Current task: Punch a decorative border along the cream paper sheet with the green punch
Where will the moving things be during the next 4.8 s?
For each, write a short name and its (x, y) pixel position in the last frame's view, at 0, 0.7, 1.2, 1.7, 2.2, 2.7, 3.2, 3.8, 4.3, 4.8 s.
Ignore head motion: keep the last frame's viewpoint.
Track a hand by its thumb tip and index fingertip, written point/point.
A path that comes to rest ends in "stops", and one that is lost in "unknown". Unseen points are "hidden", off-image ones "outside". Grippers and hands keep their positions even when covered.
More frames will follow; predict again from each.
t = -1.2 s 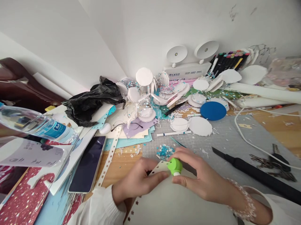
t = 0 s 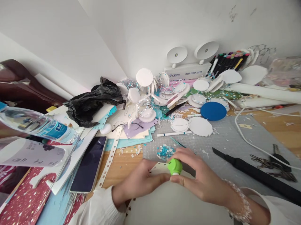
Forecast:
green craft punch: (175, 167) (175, 172) (173, 166) (178, 168) (174, 170) (174, 167) (183, 149) (187, 147) (194, 140) (248, 199)
cream paper sheet: (176, 203) (178, 209) (178, 203) (177, 202) (173, 205) (174, 206) (177, 196) (177, 197) (176, 214) outside
left hand: (173, 176)/(168, 183) (182, 198)/(173, 170) (174, 180)/(172, 161) (170, 174)/(171, 164) (179, 192)/(174, 164) (179, 184)/(178, 163) (165, 165)/(169, 161) (164, 167)/(168, 165) (159, 175)/(157, 171) (141, 201)/(142, 184)
right hand: (171, 174)/(174, 171) (174, 178)/(173, 175) (171, 173)/(173, 170) (175, 176)/(175, 170) (172, 177)/(173, 174) (173, 174)/(175, 173) (181, 149)/(180, 157) (191, 138)/(174, 145) (193, 139)/(194, 149) (243, 206)/(222, 191)

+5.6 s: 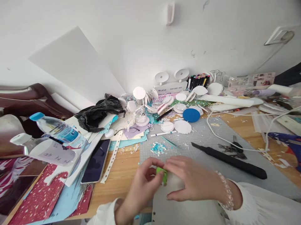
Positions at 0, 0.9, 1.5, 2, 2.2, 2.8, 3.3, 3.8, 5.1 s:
green craft punch: (162, 174) (153, 149) (154, 156) (156, 159) (157, 163) (154, 156) (154, 154) (154, 154) (157, 159)
cream paper sheet: (186, 206) (172, 170) (175, 175) (177, 177) (177, 178) (175, 177) (175, 175) (176, 176) (175, 179)
left hand: (167, 172)/(165, 168) (152, 147)/(158, 149) (157, 160)/(158, 156) (160, 166)/(161, 159) (161, 172)/(161, 163) (158, 154)/(160, 156) (155, 152)/(159, 152) (156, 154)/(159, 153) (162, 164)/(159, 162)
right hand: (169, 195)/(163, 177) (164, 149)/(176, 159) (164, 155)/(179, 160) (166, 160)/(180, 162) (166, 160)/(180, 162) (164, 158)/(178, 164) (164, 154)/(177, 163) (164, 155)/(178, 162) (162, 157)/(172, 165)

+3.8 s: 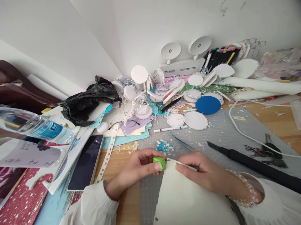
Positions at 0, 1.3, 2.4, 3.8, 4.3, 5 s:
green craft punch: (159, 164) (162, 170) (163, 170) (145, 152) (158, 164) (163, 173)
left hand: (163, 167)/(165, 160) (170, 179)/(165, 172) (174, 184)/(167, 169) (141, 140)/(156, 165) (161, 167)/(161, 168) (172, 185)/(166, 171)
right hand: (173, 165)/(193, 175) (170, 165)/(183, 176) (173, 165)/(185, 177) (180, 158)/(198, 171) (177, 165)/(195, 174) (175, 168)/(190, 177)

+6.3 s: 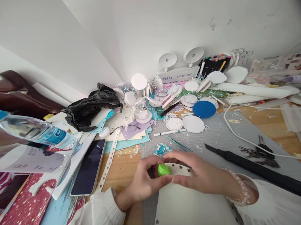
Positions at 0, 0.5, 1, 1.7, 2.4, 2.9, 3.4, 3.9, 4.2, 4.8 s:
green craft punch: (164, 170) (163, 168) (164, 165) (152, 153) (169, 140) (172, 140) (157, 159) (154, 160) (154, 161) (155, 162)
cream paper sheet: (193, 203) (189, 204) (196, 202) (187, 203) (185, 201) stops
teal tweezers: (182, 146) (182, 146) (182, 146) (182, 146) hidden hidden hidden (180, 138) (176, 150) (186, 168)
left hand: (175, 177)/(164, 173) (177, 176)/(165, 172) (174, 173)/(168, 167) (151, 147)/(160, 156) (151, 145)/(161, 154) (162, 165)/(161, 162) (161, 166)/(157, 152) (159, 163)/(153, 157) (158, 162)/(152, 158) (159, 163)/(152, 163)
right hand: (169, 181)/(162, 162) (165, 179)/(158, 163) (179, 175)/(165, 158) (195, 171)/(185, 153) (168, 142)/(165, 138) (176, 139)/(172, 139) (168, 149)/(167, 147) (180, 138)/(180, 137) (176, 146)/(172, 139) (176, 168)/(172, 165)

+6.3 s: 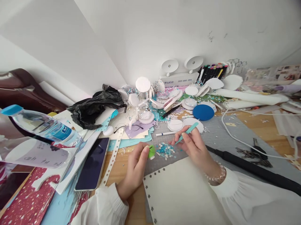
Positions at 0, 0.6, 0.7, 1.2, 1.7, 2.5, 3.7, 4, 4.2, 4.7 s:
green craft punch: (151, 152) (153, 153) (153, 153) (158, 156) (154, 152) (184, 144) (174, 167) (175, 166) (175, 167) (173, 166)
teal tweezers: (186, 133) (181, 136) (179, 136) (182, 135) (188, 138) hidden (198, 140) stops
left hand: (148, 146)/(150, 156) (149, 147)/(152, 157) (150, 147)/(152, 157) (155, 152)/(162, 152) (149, 146)/(157, 151) (164, 183)/(159, 174) (165, 165)/(169, 167) stops
right hand: (183, 134)/(182, 134) (179, 136)/(177, 137) (178, 138)/(176, 138) (180, 136)/(179, 137) (192, 138)/(185, 135) (181, 152)/(178, 140) (176, 180)/(174, 173) (177, 177)/(169, 163) (179, 179)/(170, 164) (173, 179)/(169, 163)

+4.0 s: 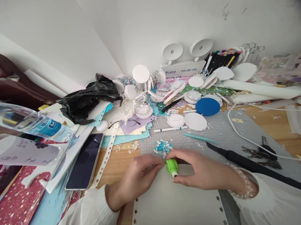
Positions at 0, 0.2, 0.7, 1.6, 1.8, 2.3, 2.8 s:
cream paper sheet: (178, 201) (178, 202) (177, 201) (183, 218) outside outside outside
left hand: (161, 166)/(167, 168) (161, 167)/(166, 169) (161, 166)/(167, 167) (170, 176)/(169, 164) (184, 195)/(166, 168) (180, 184)/(166, 171) (164, 173)/(159, 179)
right hand: (175, 179)/(167, 163) (176, 181)/(168, 165) (170, 181)/(167, 163) (171, 174)/(170, 168) (172, 175)/(171, 170) (171, 174)/(172, 171) (171, 182)/(169, 170)

